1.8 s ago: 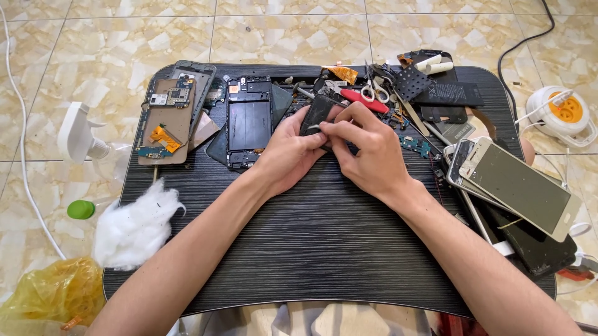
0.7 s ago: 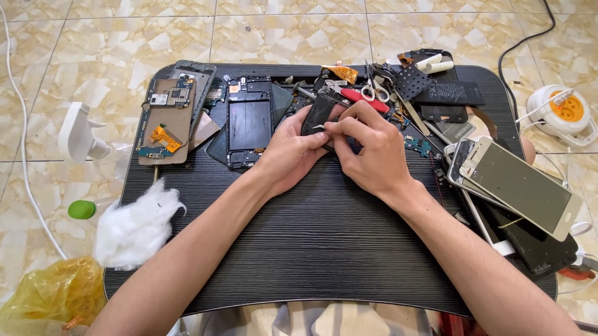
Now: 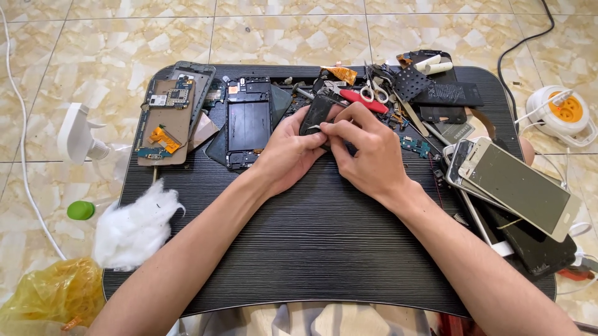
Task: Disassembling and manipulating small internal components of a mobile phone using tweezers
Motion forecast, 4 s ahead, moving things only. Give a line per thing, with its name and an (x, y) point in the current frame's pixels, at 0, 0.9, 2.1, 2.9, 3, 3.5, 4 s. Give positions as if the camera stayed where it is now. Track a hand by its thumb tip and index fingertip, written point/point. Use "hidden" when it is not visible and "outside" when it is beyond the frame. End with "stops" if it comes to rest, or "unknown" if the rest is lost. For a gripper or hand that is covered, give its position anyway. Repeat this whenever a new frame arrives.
thin metal tweezers: (322, 127) (326, 122) (320, 128) (328, 119) (330, 116) (333, 112) (333, 112)
right hand: (330, 129)/(322, 132) (332, 123)/(326, 127) (333, 130)/(321, 133) (342, 128)/(326, 118) (347, 124)/(329, 116) (348, 118)/(334, 114) (347, 118)/(335, 114)

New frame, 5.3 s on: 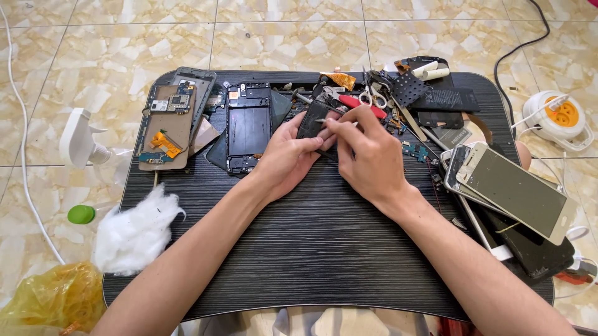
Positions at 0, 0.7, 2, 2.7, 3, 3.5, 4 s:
thin metal tweezers: (328, 121) (329, 119) (333, 119) (336, 111) (337, 111) (335, 112) (340, 118)
left hand: (320, 140)/(325, 108) (319, 141)/(324, 108) (313, 131)/(316, 96) (314, 134)/(315, 99) (315, 135)/(315, 99) (315, 133)/(315, 99) (310, 119)/(313, 97)
right hand: (340, 129)/(326, 123) (349, 130)/(326, 119) (355, 126)/(336, 118) (357, 120)/(342, 112) (357, 120)/(343, 114) (356, 122)/(339, 117) (349, 130)/(341, 119)

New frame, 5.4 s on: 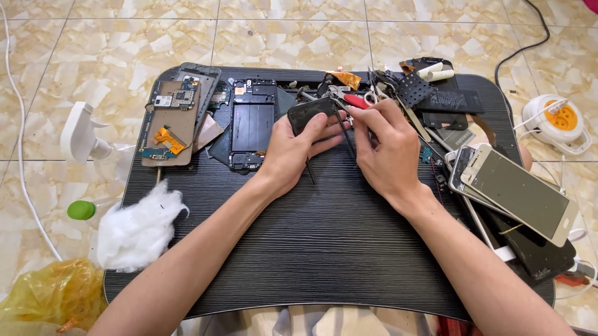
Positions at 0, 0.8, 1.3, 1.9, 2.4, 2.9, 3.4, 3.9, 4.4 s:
black plastic phone frame: (312, 116) (319, 128) (328, 118) (337, 112) (334, 117) (336, 117) (333, 116) stops
thin metal tweezers: (344, 108) (326, 120) (337, 109) (347, 105) (342, 109) (345, 110) (338, 115) (335, 121) (336, 116)
left hand: (325, 112)/(333, 107) (344, 130)/(348, 128) (340, 146)/(344, 112) (319, 163)/(346, 104) (332, 126)/(345, 105) (329, 132)/(344, 110) stops
right hand: (358, 116)/(347, 112) (347, 123)/(330, 120) (355, 114)/(343, 112) (364, 113)/(349, 108) (357, 114)/(344, 110) (358, 113)/(346, 111) (352, 118)/(341, 115) (349, 124)/(338, 122) (350, 119)/(341, 118)

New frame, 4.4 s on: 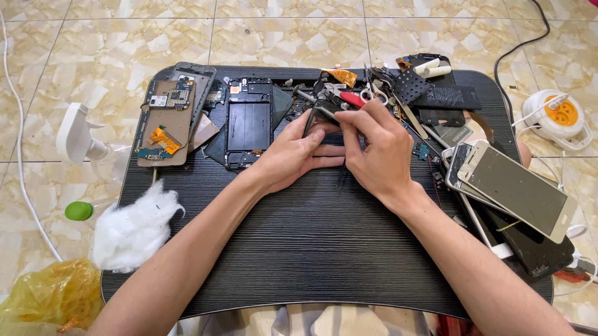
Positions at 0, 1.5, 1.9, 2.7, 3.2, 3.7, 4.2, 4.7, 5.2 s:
thin metal tweezers: (331, 115) (331, 116) (332, 112) (325, 126) (328, 117) (333, 110) (328, 114) (332, 110) (325, 114)
right hand: (345, 118)/(335, 116) (345, 119)/(335, 118) (346, 118)/(336, 117) (340, 130)/(330, 130) (344, 124)/(332, 122) (348, 115)/(337, 113) (342, 118)/(330, 116) (345, 115)/(336, 113) (341, 122)/(330, 118)

